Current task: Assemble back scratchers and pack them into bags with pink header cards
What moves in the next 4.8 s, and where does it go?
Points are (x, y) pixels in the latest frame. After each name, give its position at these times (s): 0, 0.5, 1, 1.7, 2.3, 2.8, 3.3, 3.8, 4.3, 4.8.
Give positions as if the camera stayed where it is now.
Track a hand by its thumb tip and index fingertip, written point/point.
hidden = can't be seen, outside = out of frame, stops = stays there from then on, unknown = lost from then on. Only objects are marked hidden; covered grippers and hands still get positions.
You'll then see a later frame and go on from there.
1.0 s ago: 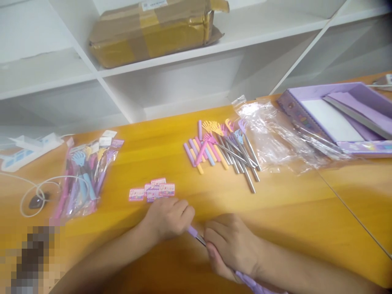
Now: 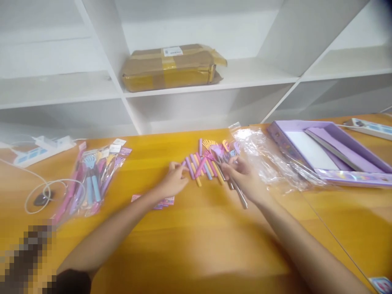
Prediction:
purple back scratcher with metal shaft: (233, 174) (234, 164) stops
purple handle grip: (183, 166) (189, 173) stops
purple back scratcher with metal shaft: (112, 176) (112, 176) (130, 185) (164, 204) (188, 231) (187, 226) (186, 228) (184, 229) (186, 231) (188, 232)
clear plastic bag: (112, 176) (112, 176) (132, 184) (169, 199) (186, 235) (185, 230) (182, 234) (181, 234) (183, 235) (185, 236)
purple-pink header card: (126, 151) (126, 151) (128, 154) (180, 191) (200, 190) (191, 189) (194, 192) stops
left hand: (184, 179)/(190, 173) (180, 183)/(186, 178) (129, 161)/(130, 157) (159, 207)/(171, 197) (198, 206)/(194, 206) (192, 199)/(191, 206) (194, 204)/(190, 212) (192, 201)/(193, 206) (194, 203)/(191, 211) (195, 206)/(191, 214)
right hand: (221, 164)/(230, 169) (232, 157)/(235, 153) (234, 156)/(235, 156) (190, 209)/(185, 206) (195, 192)/(196, 193) (198, 194)/(195, 190) (200, 194)/(199, 195) (194, 198)/(196, 188) (198, 197)/(196, 194) (203, 194)/(204, 195)

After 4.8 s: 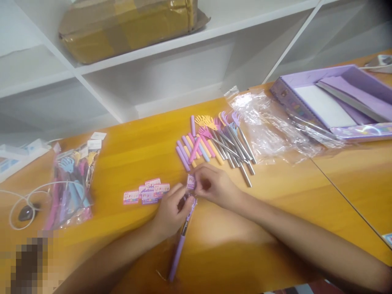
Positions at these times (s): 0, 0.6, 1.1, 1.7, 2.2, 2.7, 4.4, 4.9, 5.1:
purple back scratcher with metal shaft: (184, 229) (182, 227) (182, 225) (187, 254) (181, 230) (199, 180) (217, 220) (198, 183) (193, 183)
purple handle grip: (176, 258) (175, 257) (174, 256) (166, 278) (170, 259) (191, 203) (195, 226) (191, 200) (185, 194)
clear plastic bag: (181, 234) (179, 231) (179, 230) (183, 258) (177, 233) (203, 163) hidden (286, 124) (286, 124)
purple-pink header card: (190, 182) (195, 183) (193, 182) (180, 175) (156, 184) stops
left hand: (190, 196)/(187, 205) (189, 192)/(185, 202) (188, 192)/(194, 188) (202, 226)/(209, 218) (177, 192)/(188, 197) (191, 209)/(196, 204) (207, 240)/(209, 244) (191, 204)/(198, 208) (187, 198)/(190, 200)
right hand: (198, 181)/(199, 183) (202, 167)/(199, 165) (198, 177)/(195, 178) (168, 171)/(173, 173) (178, 185)/(183, 178) (202, 121)/(213, 116) unknown

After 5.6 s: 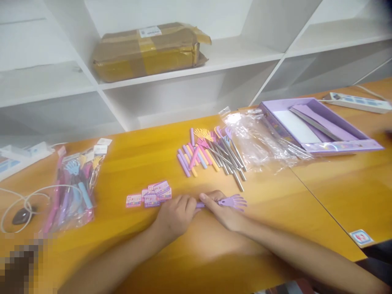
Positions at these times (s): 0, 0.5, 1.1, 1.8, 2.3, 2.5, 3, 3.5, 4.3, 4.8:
purple back scratcher with metal shaft: (216, 203) (224, 203) (230, 200) (249, 194) (249, 166) (239, 168) (230, 153) stops
purple handle grip: (197, 206) (200, 204) (200, 201) (183, 198) (168, 167) (176, 166) (180, 169) stops
yellow back scratcher with metal shaft: (93, 177) (93, 177) (93, 177) (93, 177) (93, 177) (93, 177) hidden hidden (62, 168) (146, 229)
yellow handle grip: hidden hidden hidden hidden hidden hidden hidden hidden (85, 186) (121, 268)
clear plastic bag: hidden hidden hidden hidden hidden hidden hidden hidden (61, 165) (142, 234)
pink header card: hidden hidden hidden hidden hidden hidden hidden hidden (27, 126) (174, 179)
left hand: (197, 206)/(191, 210) (200, 206)/(189, 207) (198, 201)/(193, 205) (184, 198)/(174, 201) (171, 171)/(171, 160) (176, 172)/(176, 160) (167, 175)/(171, 165) (106, 167)/(96, 160) (44, 156)/(40, 162) (158, 201)/(158, 196)
right hand: (199, 196)/(206, 214) (207, 192)/(218, 210) (203, 196)/(217, 209) (225, 187)/(238, 208) (232, 159)/(234, 170) (229, 156)/(224, 157) (234, 145)/(232, 144) (222, 144)/(221, 144) (214, 159)/(213, 165) (193, 188)/(191, 170)

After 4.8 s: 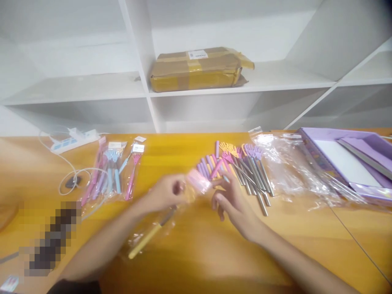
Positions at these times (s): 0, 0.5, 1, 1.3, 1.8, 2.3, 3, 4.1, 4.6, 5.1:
yellow back scratcher with metal shaft: (167, 217) (189, 228) (189, 231) (185, 233) (182, 235) (184, 247) (212, 215) (237, 236) (227, 246) (230, 233)
yellow handle grip: (145, 241) (169, 250) (172, 253) (168, 249) (165, 252) (160, 257) (199, 223) (209, 229) (205, 233) (206, 227)
clear plastic bag: (164, 220) (189, 232) (184, 239) (180, 241) (177, 239) (180, 249) (221, 209) (286, 252) (328, 227) (389, 188)
pink header card: (198, 181) (210, 200) (206, 201) (210, 207) (212, 209) (198, 194) (188, 195) stops
left hand: (181, 196)/(182, 192) (205, 206)/(207, 210) (208, 209)/(209, 212) (204, 212)/(204, 215) (203, 213)/(209, 214) (214, 239)/(218, 233) (208, 239)/(208, 243) (204, 239)/(214, 244) (203, 240)/(200, 243) (207, 236)/(203, 240)
right hand: (218, 193)/(217, 177) (219, 207)/(213, 194) (214, 203)/(213, 201) (223, 197)/(225, 200) (221, 202)/(222, 208) (209, 188)/(205, 190) (242, 182)/(243, 184) unknown

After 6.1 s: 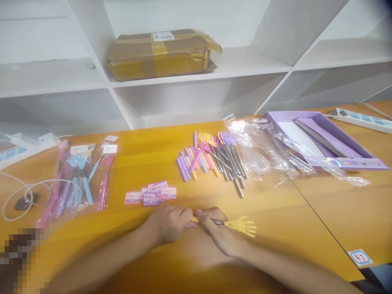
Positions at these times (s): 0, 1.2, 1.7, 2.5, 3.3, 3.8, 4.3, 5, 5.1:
yellow back scratcher with metal shaft: (219, 223) (253, 163) (237, 161) (232, 172) (236, 155) stops
yellow handle grip: (195, 219) hidden (176, 164) stops
pink back scratcher with metal shaft: (105, 181) (105, 181) hidden hidden (169, 236) (165, 235) (161, 230) (164, 234) (166, 238)
clear plastic bag: (105, 179) (105, 179) hidden hidden (169, 238) (165, 237) (163, 232) (163, 238) (163, 243)
lilac-pink header card: (110, 149) (110, 149) (110, 149) hidden (189, 194) (192, 197) (191, 195) (202, 185) (199, 182)
right hand: (197, 210)/(212, 227) (238, 143)/(247, 154) (232, 146)/(233, 148) (219, 151)/(222, 161) (196, 198)/(193, 193) (200, 197)/(201, 199) (207, 184)/(204, 182) (208, 183)/(210, 190) (200, 180)/(203, 186)

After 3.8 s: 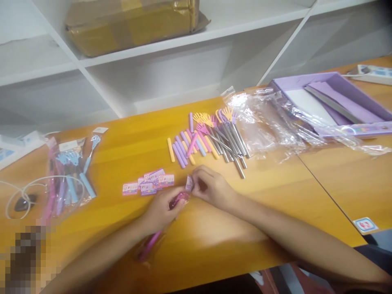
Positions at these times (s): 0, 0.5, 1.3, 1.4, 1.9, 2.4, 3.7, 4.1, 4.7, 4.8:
pink back scratcher with metal shaft: (164, 224) (159, 219) (162, 222) (165, 226) (164, 225) (173, 213) (203, 211) (190, 187) (202, 192) (202, 196)
clear plastic bag: (164, 225) (160, 222) (163, 225) (163, 230) (163, 230) (174, 214) hidden (285, 122) stops
lilac-pink header card: (189, 184) (188, 182) (197, 171) (195, 168) (166, 185) stops
left hand: (186, 199)/(190, 198) (181, 194)/(186, 194) (182, 204)/(189, 197) (185, 212)/(194, 205) (185, 205)/(188, 201) (186, 206)/(185, 202) (181, 228)/(184, 231) (178, 200)/(179, 213) (182, 200)/(183, 202) (184, 202)/(181, 207)
right hand: (197, 182)/(198, 185) (203, 170)/(200, 168) (203, 168)/(206, 175) (195, 166)/(199, 171) (184, 191)/(182, 185) (192, 179)/(197, 180) unknown

